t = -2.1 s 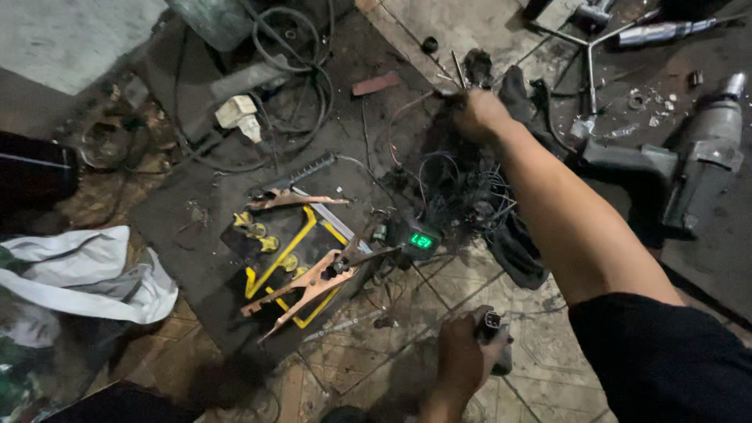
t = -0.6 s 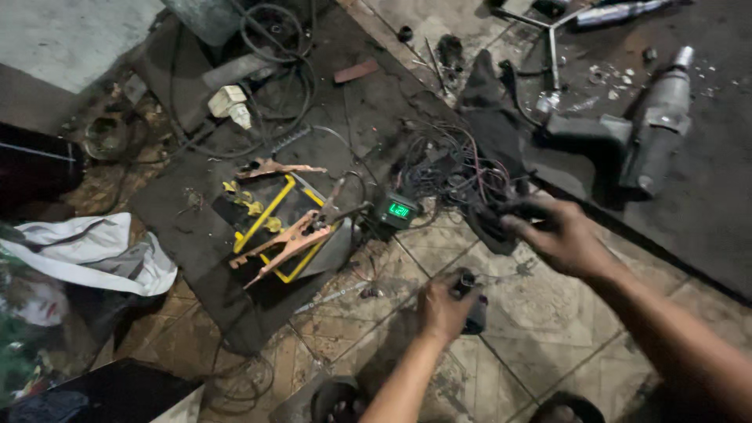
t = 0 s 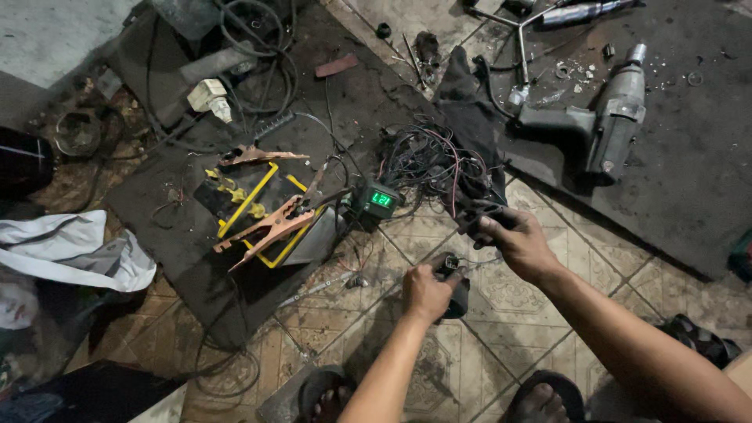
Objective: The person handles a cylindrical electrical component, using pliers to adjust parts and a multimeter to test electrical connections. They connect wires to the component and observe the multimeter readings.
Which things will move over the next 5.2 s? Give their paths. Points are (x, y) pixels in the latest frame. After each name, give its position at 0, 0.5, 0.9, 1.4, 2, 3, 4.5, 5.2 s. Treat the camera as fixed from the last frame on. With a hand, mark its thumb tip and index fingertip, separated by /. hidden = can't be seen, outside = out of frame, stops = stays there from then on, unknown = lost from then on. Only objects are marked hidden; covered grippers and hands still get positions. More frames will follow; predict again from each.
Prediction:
thin red and dark test lead wires: (464, 206) (469, 206) (481, 215) (449, 85) (415, 91) (435, 155) (496, 178) (466, 234)
right hand: (484, 220)/(474, 205) (492, 225)/(475, 211) (486, 226)/(484, 205) (484, 101)/(483, 91) (427, 92)/(437, 72) (451, 190)/(452, 178) (511, 197)/(509, 181) (465, 263)/(462, 253)

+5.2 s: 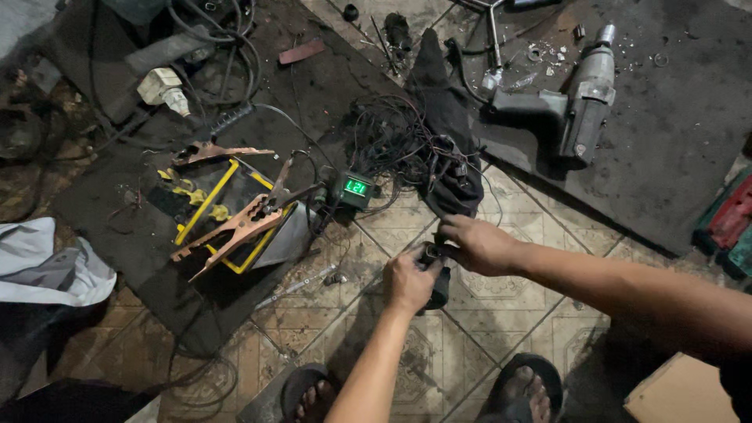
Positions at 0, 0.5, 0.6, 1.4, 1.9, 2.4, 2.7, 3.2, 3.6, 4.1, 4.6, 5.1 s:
thin red and dark test lead wires: (444, 223) (443, 225) (447, 217) (442, 225) (443, 207) (444, 209) (440, 222) (440, 224) (437, 225) (438, 185) (440, 174) (440, 203)
right hand: (444, 252)/(441, 242) (452, 248)/(446, 234) (455, 240)/(450, 227) (447, 250)/(447, 241) (453, 230)/(448, 218) (450, 225)/(443, 221) (441, 239)/(441, 236) (440, 242)/(442, 236) (439, 247)/(441, 239) (442, 201)/(438, 186) (435, 174)/(446, 167) (436, 202)/(438, 205)

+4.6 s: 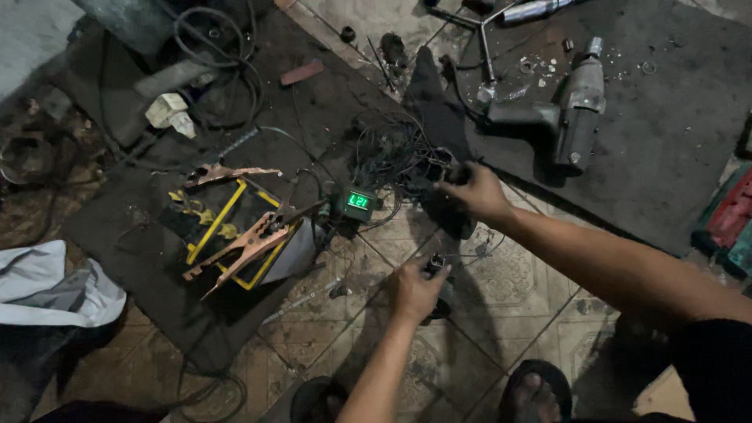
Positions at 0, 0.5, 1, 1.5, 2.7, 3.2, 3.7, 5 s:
thin red and dark test lead wires: (439, 184) (441, 213) (437, 216) (442, 212) (446, 239) (445, 239) (445, 238) (449, 195)
right hand: (434, 185)/(445, 178) (437, 212)/(439, 215) (433, 213)/(432, 215) (437, 207)/(438, 207) (442, 253)/(439, 243) (445, 255)/(446, 252) (446, 259)/(443, 252) (457, 206)/(457, 197)

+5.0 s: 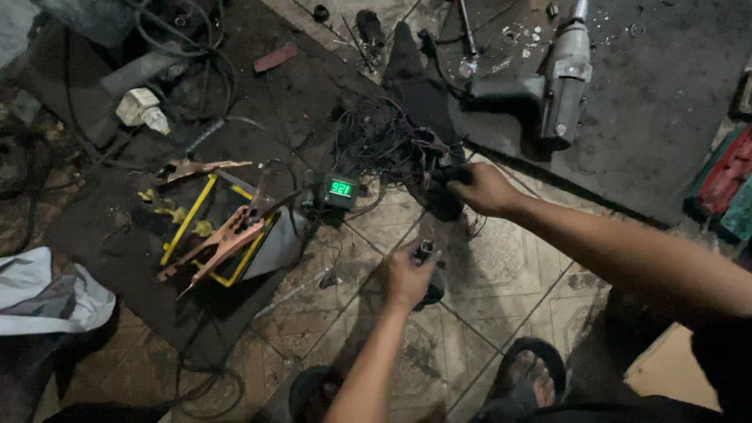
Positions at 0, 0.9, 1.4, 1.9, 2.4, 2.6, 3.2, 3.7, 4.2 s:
black cylindrical motor with connector: (430, 277) (431, 275) (432, 276) (432, 275) (428, 274) (427, 273) (422, 276) (422, 265) (415, 261)
thin red and dark test lead wires: (437, 176) (432, 202) (431, 203) (435, 194) (434, 212) (442, 184) (430, 223) (432, 199) (437, 199)
left hand: (438, 253)/(424, 243) (440, 251)/(428, 245) (438, 253)/(424, 245) (438, 252)/(424, 244) (434, 247)/(424, 241) (435, 243)/(418, 244) (434, 244)/(421, 236) (440, 242)/(424, 230) (433, 236)/(408, 227)
right hand: (446, 187)/(445, 178) (427, 200)/(436, 200) (424, 196)/(429, 201) (435, 190)/(440, 191) (428, 239)/(431, 234) (441, 197)/(443, 190) (439, 244)/(426, 235) (435, 233)/(436, 229) (444, 232)/(438, 222)

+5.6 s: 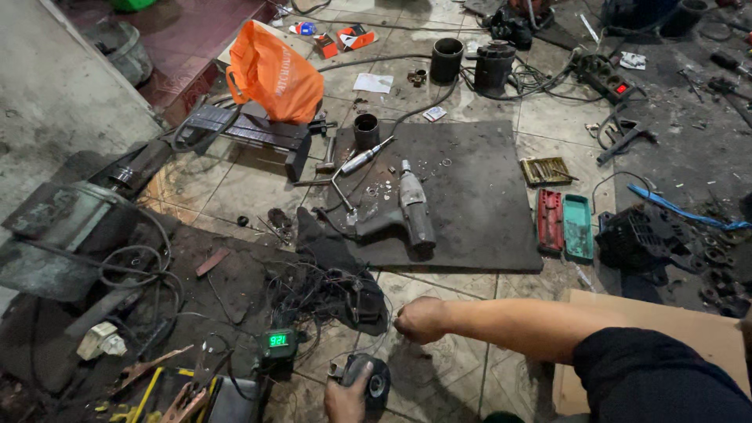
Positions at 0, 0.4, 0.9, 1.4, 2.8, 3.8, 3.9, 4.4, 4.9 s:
black cylindrical motor with connector: (368, 381) (358, 385) (361, 381) (363, 377) (361, 377) (360, 373) (358, 373) (349, 357) (351, 363)
left hand: (373, 357)/(348, 361) (355, 351)/(336, 372) (351, 344)/(347, 351) (357, 345)/(346, 367) (356, 342)/(342, 367) (357, 332)/(351, 344) (353, 335)/(348, 343) (333, 323)/(332, 324) (338, 328)/(333, 327)
right hand: (410, 335)/(414, 330) (414, 335)/(418, 330) (425, 329)/(431, 322) (433, 328)/(439, 317) (438, 316)/(447, 308) (446, 100)/(436, 110) (425, 117)/(417, 132) (436, 90)/(410, 108) (446, 71)/(428, 73)

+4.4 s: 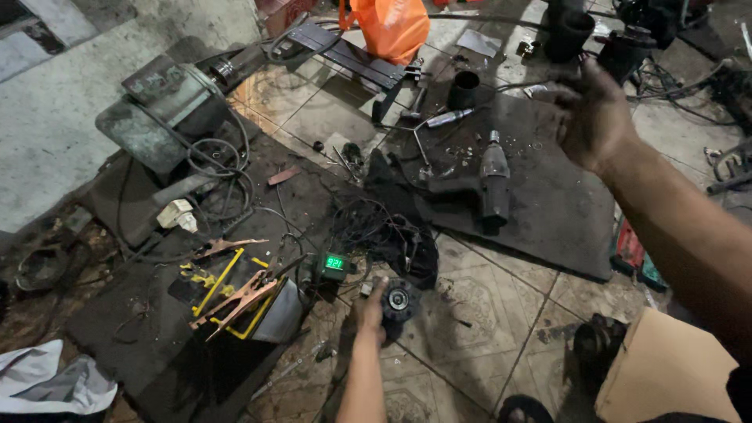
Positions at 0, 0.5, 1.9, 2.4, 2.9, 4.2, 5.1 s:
black cylindrical motor with connector: (395, 302) (394, 308) (394, 301) (394, 302) (393, 300) (401, 306) (406, 312)
yellow-handled pliers: hidden hidden (448, 308) (432, 302) (430, 300) (435, 306) (439, 311)
left hand: (391, 266)/(385, 268) (393, 272)/(384, 271) (397, 275)/(384, 278) (400, 271)/(376, 274) (399, 270)/(391, 272) (407, 281)/(397, 285) (406, 292)/(400, 297)
right hand: (595, 56)/(547, 72) (616, 36)/(584, 37) (461, 320)/(459, 305) (452, 312)/(447, 297) (451, 310)/(447, 298) (451, 319)/(449, 301) (455, 318)/(445, 293)

